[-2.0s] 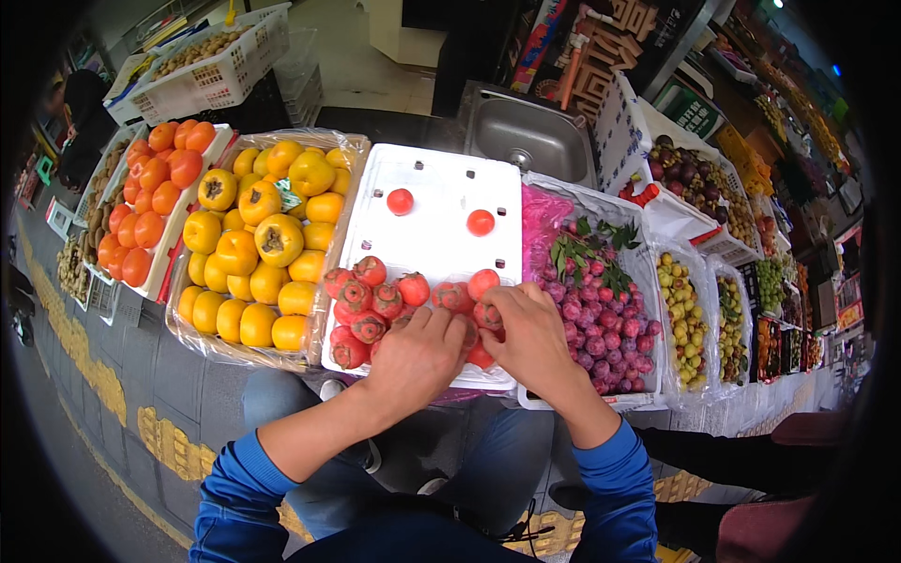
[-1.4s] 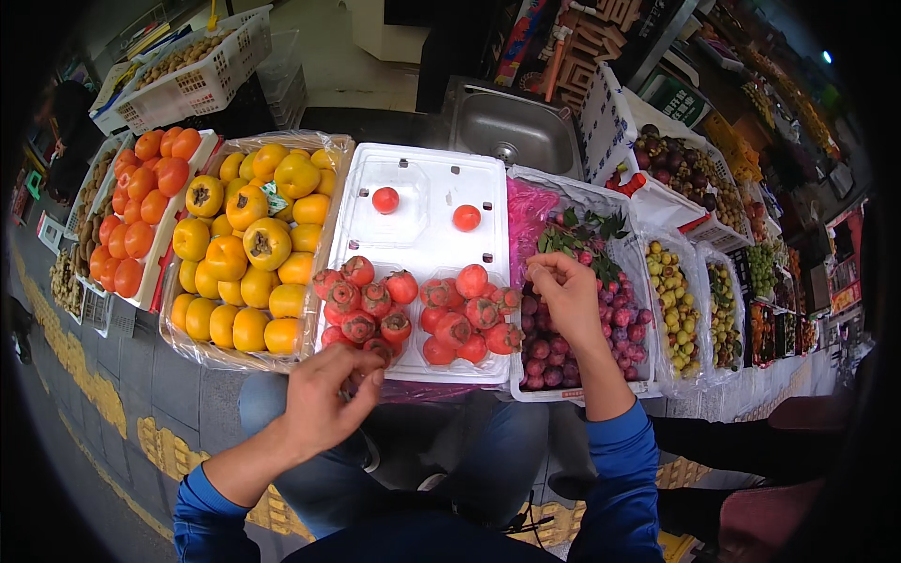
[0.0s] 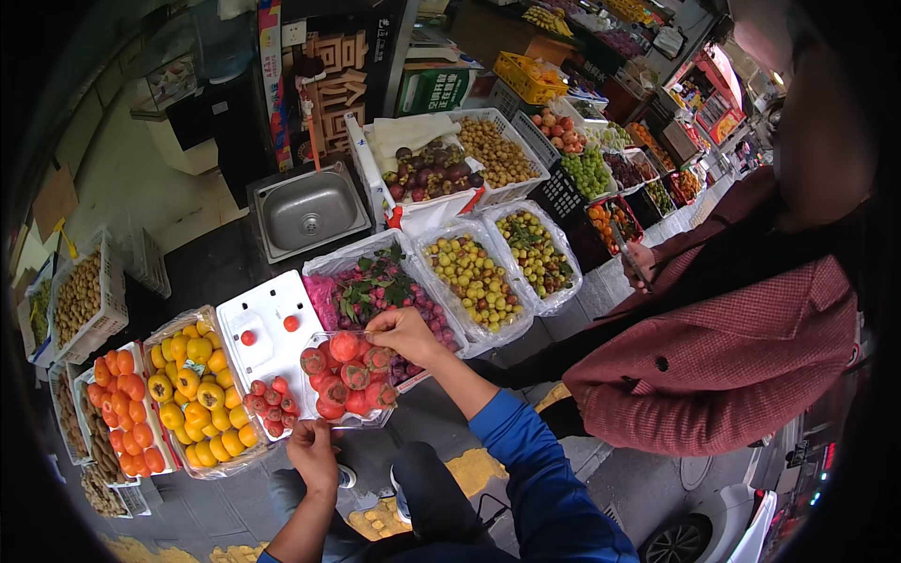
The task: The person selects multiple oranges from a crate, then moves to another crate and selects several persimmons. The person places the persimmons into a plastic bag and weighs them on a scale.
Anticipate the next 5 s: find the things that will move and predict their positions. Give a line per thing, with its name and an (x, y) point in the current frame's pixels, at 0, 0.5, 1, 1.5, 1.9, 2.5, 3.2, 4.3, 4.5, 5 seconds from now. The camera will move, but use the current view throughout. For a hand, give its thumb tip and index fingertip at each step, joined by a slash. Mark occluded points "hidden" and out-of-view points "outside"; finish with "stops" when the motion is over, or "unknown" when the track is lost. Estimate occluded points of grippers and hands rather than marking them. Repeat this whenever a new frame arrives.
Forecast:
clear plastic tray of red persimmons: (349, 377) (411, 409) (346, 386) (333, 383) (321, 381) (321, 381) (321, 381) (321, 381) (321, 381) (330, 386)
small red persimmon: (252, 403) (252, 403) (252, 403) (252, 403) (252, 403) (253, 400) (298, 412) hidden hidden hidden
small red persimmon: (259, 388) (259, 388) (259, 388) (259, 388) (259, 388) (260, 382) (347, 400) hidden hidden hidden
left hand: (318, 416)/(325, 428) (371, 452)/(373, 457) (331, 416)/(337, 424) (327, 415)/(334, 419) (271, 433)/(259, 419) (260, 414)/(252, 393) (306, 424)/(294, 403) (302, 405)/(296, 386) (300, 412)/(296, 392) (322, 422)/(326, 424)
right hand: (368, 338)/(366, 336) (439, 362)/(437, 358) (358, 359)/(357, 355) (338, 354)/(338, 352) (287, 375)/(287, 366) (262, 381)/(270, 380) (342, 405)/(352, 389) (324, 404)/(318, 386) (327, 408)/(325, 395) (352, 358)/(349, 356)

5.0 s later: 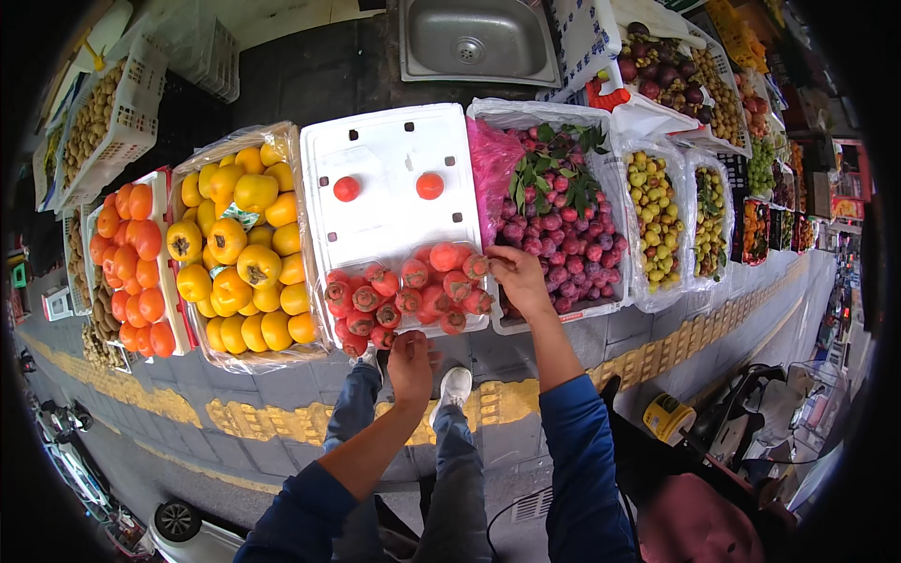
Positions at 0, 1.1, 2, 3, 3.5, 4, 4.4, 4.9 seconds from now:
clear plastic tray of red persimmons: (445, 286) (440, 288) (440, 288) (440, 288) (443, 288) (440, 290) (501, 304) (769, 281)
small red persimmon: (383, 280) (383, 280) (396, 262) (357, 288) (375, 287) (375, 287) (375, 287) hidden
left hand: (417, 335)/(419, 334) (337, 309)/(334, 282) (376, 304)/(364, 279) (400, 375)/(401, 363) (412, 336)/(418, 336) (402, 326)/(411, 323) (430, 334)/(444, 340) (716, 278)/(720, 289)
right hand: (493, 261)/(487, 252) (421, 284)/(421, 271) (398, 272)/(395, 247) (365, 306)/(367, 280) (480, 244)/(476, 242) (462, 244)/(461, 241) (526, 261)/(521, 258) (763, 256)/(759, 252)

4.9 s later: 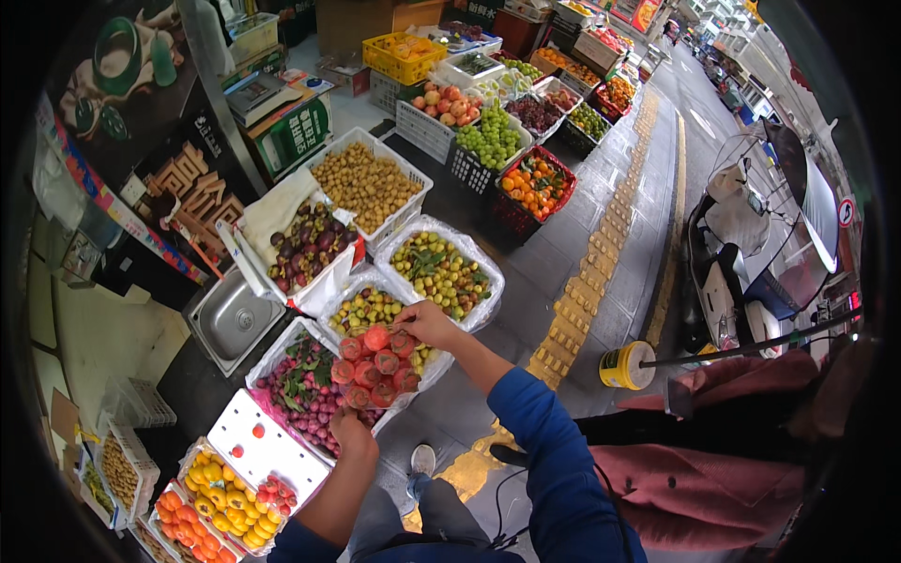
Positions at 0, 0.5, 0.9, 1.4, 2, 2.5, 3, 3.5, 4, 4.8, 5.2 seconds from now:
clear plastic tray of red persimmons: (374, 366) (481, 178) (486, 110) (399, 53) (291, 55) (261, 91) stops
left hand: (344, 398)/(354, 398) (446, 222)/(458, 225) (466, 151)/(473, 152) (393, 89)/(401, 88) (300, 85)/(304, 82) (282, 115)/(283, 112) (296, 105)/(298, 109) (378, 85)/(379, 84) (387, 87)/(387, 87) (322, 78)/(322, 83) (289, 49)/(287, 52)
right hand: (398, 325)/(393, 327) (490, 162)/(489, 167) (484, 105)/(483, 107) (393, 55)/(393, 58) (277, 69)/(277, 71) (248, 111)/(248, 113) (253, 92)/(249, 95) (279, 101)/(267, 96) (279, 89)/(271, 90) (231, 13)/(221, 18) (168, 59)/(166, 59)

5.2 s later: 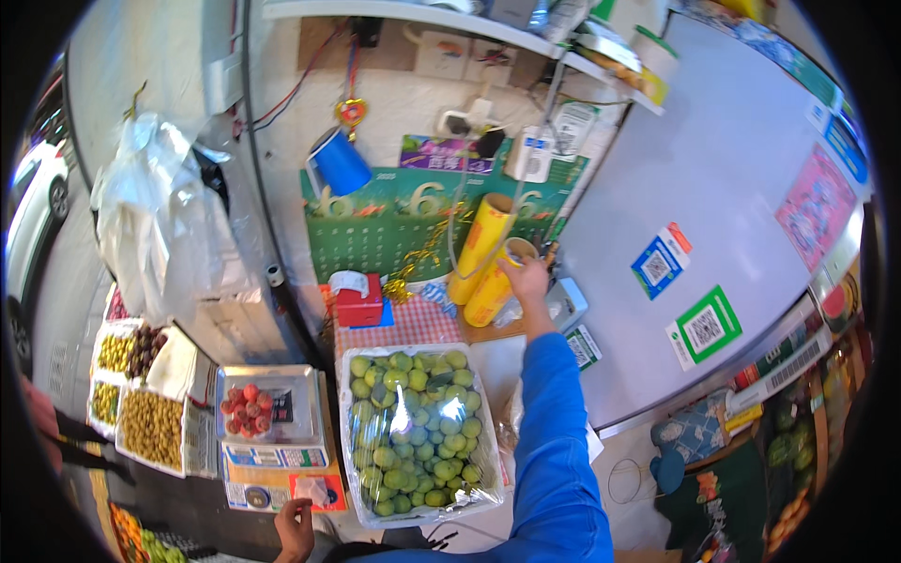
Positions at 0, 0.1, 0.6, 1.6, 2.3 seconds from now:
yellow roll of cling film: (498, 283) (500, 284) (371, 395) (246, 443) (254, 442)
left hand: (306, 505)/(306, 500) (307, 508)/(308, 504) (275, 442)/(311, 424) (213, 444)/(217, 446) (221, 446)/(227, 449)
right hand: (498, 265)/(520, 261) (510, 270)/(531, 270) (514, 349)/(507, 311) (245, 439)/(241, 407) (244, 436)/(250, 408)

